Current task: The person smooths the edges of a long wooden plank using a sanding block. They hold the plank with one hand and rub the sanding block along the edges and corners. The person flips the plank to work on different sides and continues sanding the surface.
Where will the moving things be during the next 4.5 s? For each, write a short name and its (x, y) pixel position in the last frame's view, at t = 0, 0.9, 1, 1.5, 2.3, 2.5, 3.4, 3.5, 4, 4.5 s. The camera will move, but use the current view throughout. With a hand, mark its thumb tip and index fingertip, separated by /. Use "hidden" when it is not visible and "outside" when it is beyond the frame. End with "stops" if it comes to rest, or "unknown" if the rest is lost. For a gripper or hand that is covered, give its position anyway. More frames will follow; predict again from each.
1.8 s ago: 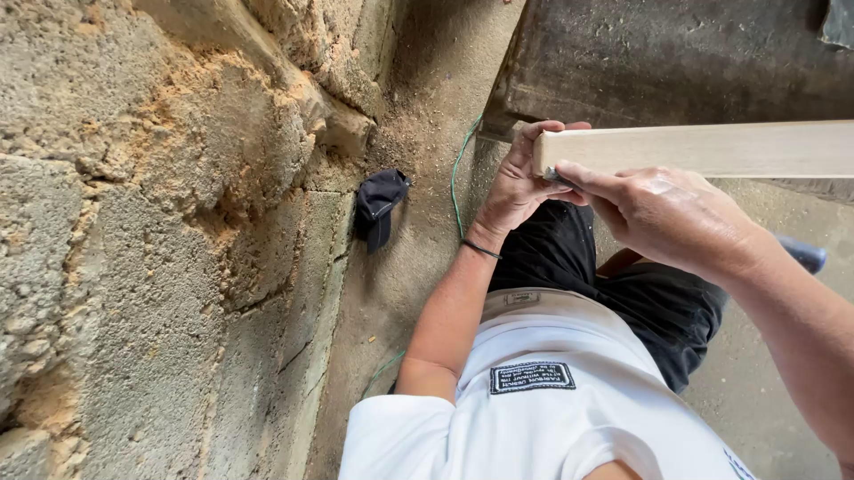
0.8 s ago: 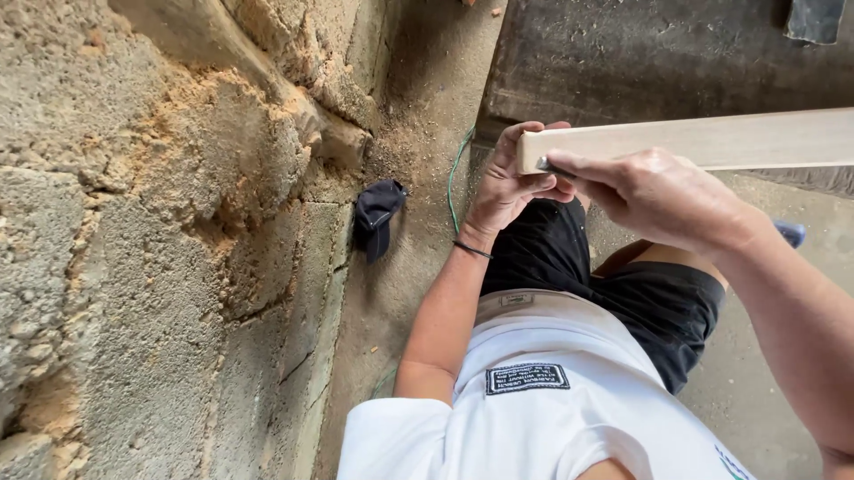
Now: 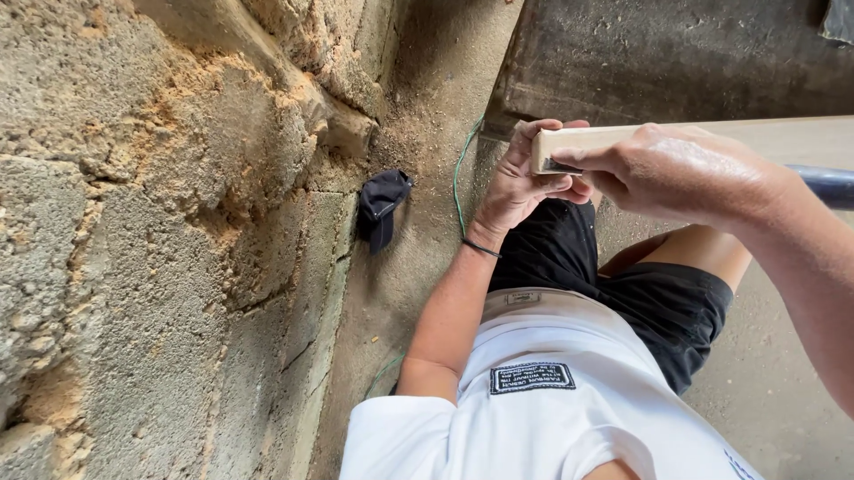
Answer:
long pale wooden plank: (747, 139) (743, 150) (721, 150) (711, 147) (691, 147) (699, 148) (688, 151) (689, 150) (685, 149) (762, 148)
chisel with dark blue handle: (811, 184) (586, 143) (570, 170) (644, 286) (580, 281) (578, 280) (570, 278) (568, 278) (568, 272) (662, 205)
left hand: (568, 184)/(558, 130) (569, 186)/(557, 130) (568, 185)/(556, 129) (563, 185)/(554, 130) (570, 178)/(556, 122) (571, 176)/(556, 121) (567, 177)/(555, 120) (566, 178)/(554, 120) (565, 175)/(554, 121) (565, 164)/(565, 124)
right hand: (596, 175)/(583, 174) (608, 173)/(579, 131) (591, 196)/(562, 154) (575, 199)/(547, 170) (546, 197)/(538, 176) (547, 194)/(538, 180) (539, 193)/(538, 164) (541, 191)/(536, 160) (540, 181)/(533, 146) (643, 132)/(624, 101)

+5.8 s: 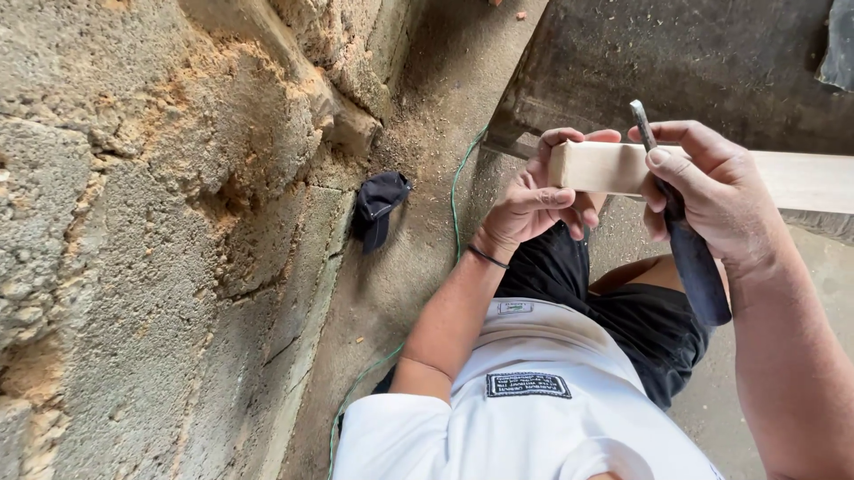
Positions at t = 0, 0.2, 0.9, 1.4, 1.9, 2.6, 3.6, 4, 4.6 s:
long pale wooden plank: (767, 177) (765, 177) (708, 172) (711, 173) (706, 175) (708, 174) (718, 170) (721, 172) (726, 176)
chisel with dark blue handle: (679, 224) (673, 226) (621, 313) (610, 313) (591, 307) (583, 303) (586, 298) (590, 299) (587, 278)
left hand: (571, 196)/(580, 140) (580, 200)/(582, 140) (562, 204)/(572, 139) (559, 200)/(570, 140) (552, 200)/(567, 138) (550, 184)/(563, 135) (551, 200)/(564, 131) (551, 195)/(562, 133) (553, 179)/(559, 139)
right hand: (653, 152)/(634, 142) (642, 157)/(629, 151) (580, 231)/(559, 185) (570, 225)/(551, 186) (557, 224)/(545, 187) (555, 218)/(542, 190) (552, 216)/(543, 181) (555, 217)/(540, 180) (558, 191)/(547, 175)

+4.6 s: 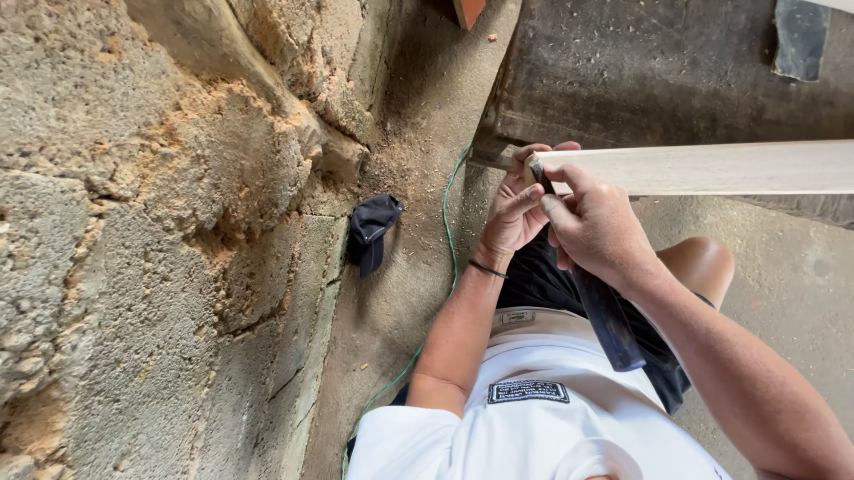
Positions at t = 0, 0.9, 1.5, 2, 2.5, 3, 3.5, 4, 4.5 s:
long pale wooden plank: (707, 169) (700, 169) (691, 170) (692, 169) (689, 170) (707, 172) (700, 169) stops
chisel with dark blue handle: (587, 280) (602, 295) (601, 294) (603, 287) (603, 295) (596, 280) (590, 297) (588, 297) (589, 306)
right hand: (549, 198)/(537, 183) (550, 213)/(534, 209) (552, 213)/(533, 203) (551, 206)/(533, 199) (554, 211)/(535, 206) (551, 195)/(532, 174) (548, 218)/(531, 192) (548, 210)/(534, 188) (547, 223)/(531, 201)

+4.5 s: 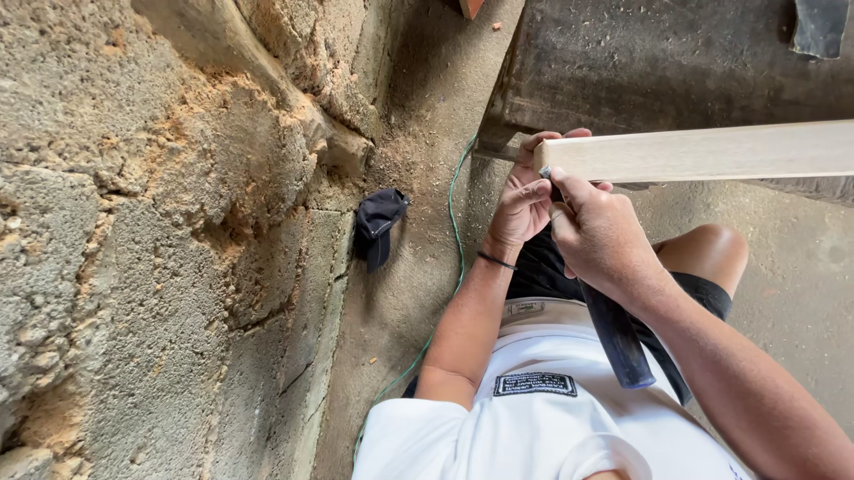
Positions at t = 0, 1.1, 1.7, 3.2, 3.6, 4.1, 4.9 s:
long pale wooden plank: (707, 153) (728, 155) outside outside outside outside outside
chisel with dark blue handle: (598, 296) (592, 267) (815, 237) outside outside outside outside
red folded sandpaper: hidden hidden outside outside (764, 15) stops
left hand: (552, 189)/(557, 137) (543, 162)/(541, 143) (595, 153)/(592, 117) (493, 138)/(488, 102) (487, 144)/(496, 133) (488, 152)/(488, 118) (471, 162)/(472, 106)
right hand: (555, 212)/(538, 190) (560, 175)/(550, 144) outside outside outside outside outside

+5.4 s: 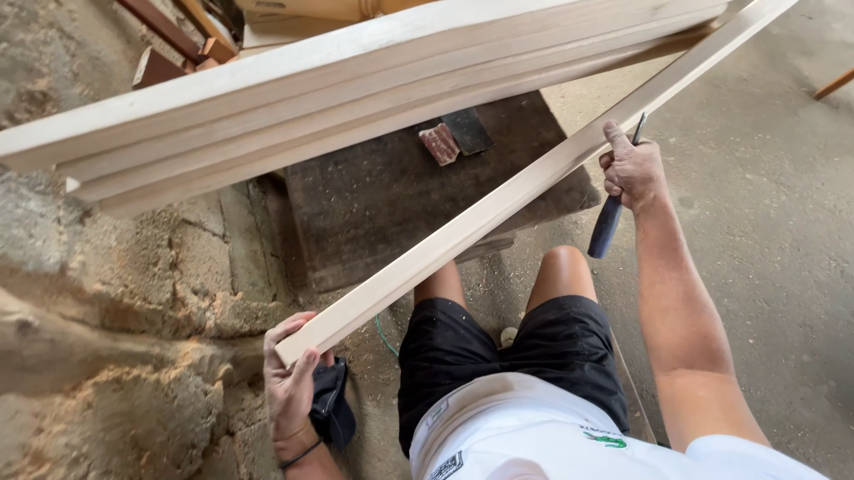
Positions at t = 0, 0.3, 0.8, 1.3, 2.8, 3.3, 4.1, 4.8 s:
long pale wooden plank: (547, 172) (533, 182) (532, 185) (536, 180) (510, 199) (475, 219) (394, 287) (464, 230)
chisel with dark blue handle: (615, 200) (597, 211) (583, 232) (498, 291) (414, 261) (459, 390) (408, 394) (353, 326)
left hand: (312, 351)/(302, 327) (306, 346)/(304, 326) (303, 343)/(302, 330) (302, 342)/(306, 324) (312, 355)/(294, 333) (310, 351)/(303, 329) (327, 358)/(308, 325) (353, 342)/(319, 326)
right hand: (605, 122)/(610, 152) (574, 143)/(582, 164) (564, 165)/(573, 173) (425, 248)/(451, 257) (396, 285)/(425, 273) (404, 358)/(409, 374) (377, 379)/(335, 355) (361, 330)/(335, 300)

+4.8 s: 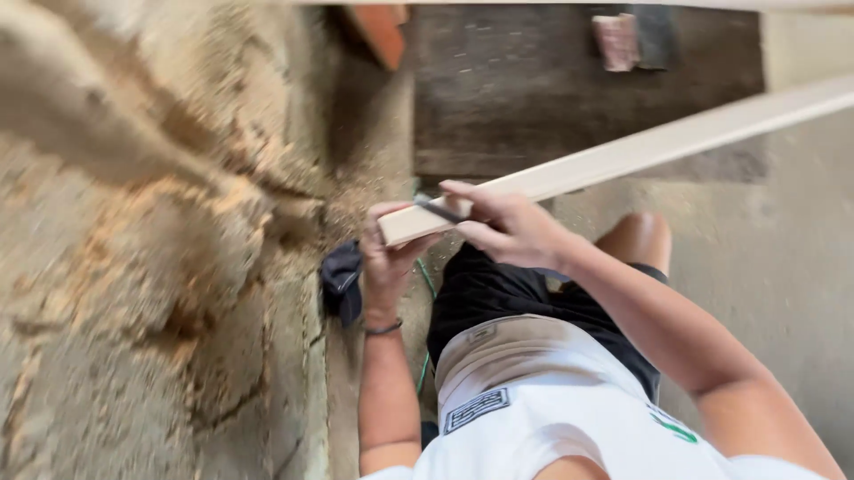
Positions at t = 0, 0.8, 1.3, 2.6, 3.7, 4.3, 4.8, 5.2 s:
long pale wooden plank: (627, 153) (697, 139) (580, 182) (537, 196) (551, 189) (540, 193) (546, 194) (549, 192)
chisel with dark blue handle: (454, 219) (491, 214) (536, 250) (540, 295) (520, 305) (527, 317) (511, 319) (524, 316)
left hand: (441, 235)/(408, 206) (467, 237)/(430, 210) (462, 243)/(442, 208) (454, 239)/(440, 206) (463, 240)/(447, 204) (456, 234)/(443, 204) (463, 238)/(444, 205) (462, 238)/(442, 203)
right hand: (463, 226)/(442, 183) (497, 222)/(476, 189) (507, 220)/(481, 183) (471, 265)/(432, 245) (439, 268)/(416, 257) (467, 272)/(426, 245) (443, 270)/(415, 243) (464, 271)/(433, 243)

